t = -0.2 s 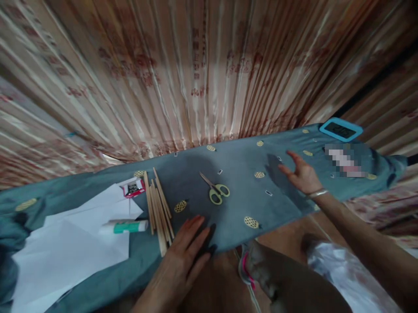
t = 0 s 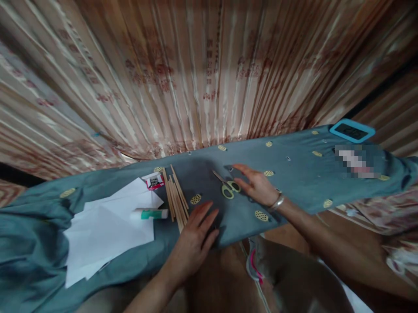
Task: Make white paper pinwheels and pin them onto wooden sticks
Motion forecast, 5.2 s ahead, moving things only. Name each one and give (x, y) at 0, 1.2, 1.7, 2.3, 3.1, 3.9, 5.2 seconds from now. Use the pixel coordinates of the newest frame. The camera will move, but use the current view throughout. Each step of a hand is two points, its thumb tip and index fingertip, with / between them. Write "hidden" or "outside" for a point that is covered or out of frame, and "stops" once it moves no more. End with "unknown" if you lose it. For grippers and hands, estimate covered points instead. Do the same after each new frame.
square white paper sheet: (127, 217) (127, 225) (129, 224) (170, 210) (212, 216) (216, 210) (220, 208)
green and white glue stick: (151, 215) (165, 201) (164, 209) (165, 208) stops
left hand: (215, 230)/(220, 212) (104, 235)/(95, 217) (97, 233)/(87, 213) (150, 213)/(157, 191) (193, 212)/(198, 206) (209, 230)/(215, 226) (214, 228)/(223, 216)
right hand: (237, 179)/(233, 167) (168, 212)/(168, 205) (160, 224)/(159, 204) (196, 229)/(199, 189) (230, 239)/(218, 219) (227, 239)/(220, 223) (227, 194)/(222, 189)

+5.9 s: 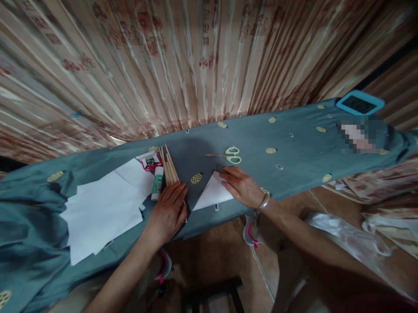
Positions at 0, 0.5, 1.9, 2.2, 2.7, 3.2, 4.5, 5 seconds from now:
bunch of wooden sticks: (170, 174) (173, 184) stops
left hand: (185, 205)/(188, 190) (202, 211)/(208, 195) (222, 230)/(221, 205) (219, 228)/(220, 204) (207, 225)/(216, 208) (202, 234)/(209, 216) (220, 229)/(230, 214) (222, 232)/(230, 216)
right hand: (223, 183)/(218, 177) (220, 186)/(215, 176) (222, 189)/(217, 183) (219, 199)/(209, 187) (242, 188)/(235, 176) (250, 187)/(244, 174) (232, 190)/(219, 187) (211, 199)/(205, 193)

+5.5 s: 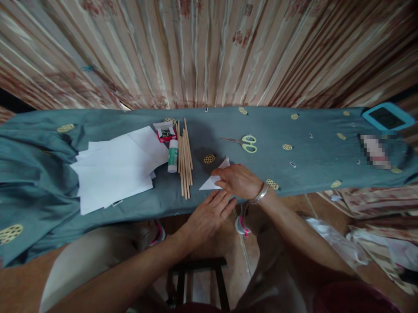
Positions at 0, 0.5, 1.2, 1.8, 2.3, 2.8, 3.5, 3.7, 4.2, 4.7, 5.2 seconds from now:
square white paper sheet: (216, 178) (216, 178) (218, 178) (215, 180) (215, 179) (218, 177) (220, 177) (220, 177) (220, 176) (224, 173) (214, 166)
left hand: (224, 215)/(236, 201) (224, 216)/(235, 202) (223, 216)/(233, 203) (223, 215)/(233, 203) (224, 215)/(233, 204) (223, 211)/(231, 202) (221, 214)/(231, 201) (221, 212)/(231, 201) (220, 208)/(228, 195) (220, 205)/(229, 195) (218, 175)/(215, 183)
right hand: (217, 183)/(213, 177) (214, 181)/(212, 177) (223, 166)/(221, 151) (219, 172)/(219, 152) (218, 172)/(220, 151) (219, 179)/(228, 153) (222, 156)/(231, 139) (224, 165)/(233, 144) (230, 185)/(235, 160) (224, 170)/(226, 165) (217, 166)/(218, 165)

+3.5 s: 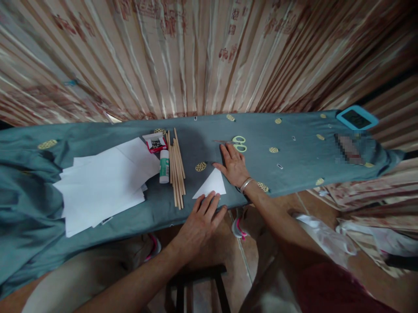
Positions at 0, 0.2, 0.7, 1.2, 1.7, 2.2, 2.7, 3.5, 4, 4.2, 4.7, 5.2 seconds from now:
square white paper sheet: (213, 184) (213, 184) (213, 183) (216, 180) (206, 175) (207, 175) (208, 174) (205, 175) (208, 179) (215, 171) stops
left hand: (216, 221)/(225, 207) (216, 219)/(225, 207) (215, 215)/(222, 202) (215, 213)/(222, 201) (211, 183)/(207, 192) (177, 158)/(179, 175) (208, 180)/(204, 192) (203, 182)/(200, 192) (189, 170)/(187, 179) (175, 161)/(176, 164) (206, 179)/(210, 188) (206, 182)/(208, 186)
right hand: (214, 163)/(221, 146) (216, 171)/(223, 151) (223, 191)/(227, 167) (216, 178)/(218, 172) (208, 175)/(209, 174) (212, 184)/(216, 193) (210, 185)/(216, 194) (238, 157)/(234, 163) (210, 187)/(213, 198) (215, 181)/(216, 192) (215, 182)/(213, 186) (215, 181)/(213, 183)

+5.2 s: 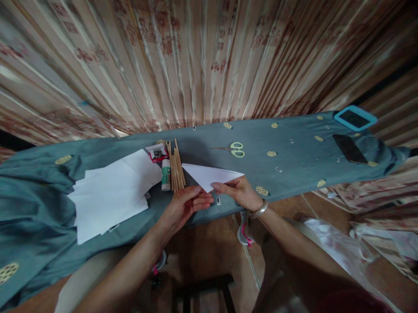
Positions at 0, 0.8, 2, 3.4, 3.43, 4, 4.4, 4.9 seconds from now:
square white paper sheet: (210, 177) (209, 177) (207, 185) (204, 179) (204, 179) (208, 190) (209, 183) (212, 185)
left hand: (204, 188)/(207, 192) (202, 183)/(207, 195) (202, 188)/(200, 187) (199, 180)/(195, 176) (198, 179)/(193, 173) (212, 187)/(207, 174) (190, 180)/(182, 163) (207, 199)/(220, 191)
right hand: (212, 187)/(211, 189) (212, 189)/(216, 196) (225, 177)/(217, 178) (225, 178)/(225, 180) (225, 178)/(225, 180) (211, 180)/(216, 185) (233, 176)/(240, 183) (230, 172)/(232, 169)

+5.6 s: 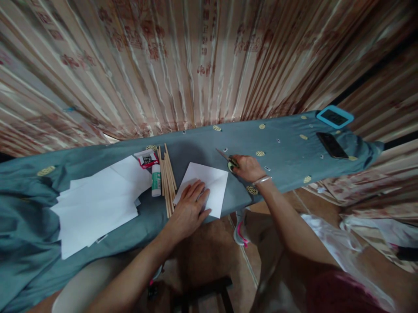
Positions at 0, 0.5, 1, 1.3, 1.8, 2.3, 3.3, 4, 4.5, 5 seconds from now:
green-handled scissors: (229, 160) (259, 222) (234, 243) (231, 239) (226, 232) (222, 227) (223, 228) (225, 228) (224, 227) (230, 236)
left hand: (209, 209)/(209, 192) (210, 210)/(208, 190) (210, 209)/(211, 190) (209, 206)/(210, 190) (208, 205)/(210, 189) (208, 206)/(210, 190) (208, 205)/(209, 189) (203, 202)/(206, 181) (202, 201)/(204, 179) (199, 199)/(201, 177)
right hand: (235, 167)/(232, 163) (260, 231)/(247, 217) (233, 261)/(225, 249) (235, 254)/(224, 245) (228, 245)/(220, 237) (225, 240)/(218, 232) (225, 243)/(220, 234) (224, 244)/(221, 234) (223, 244)/(220, 235) (229, 254)/(225, 242)

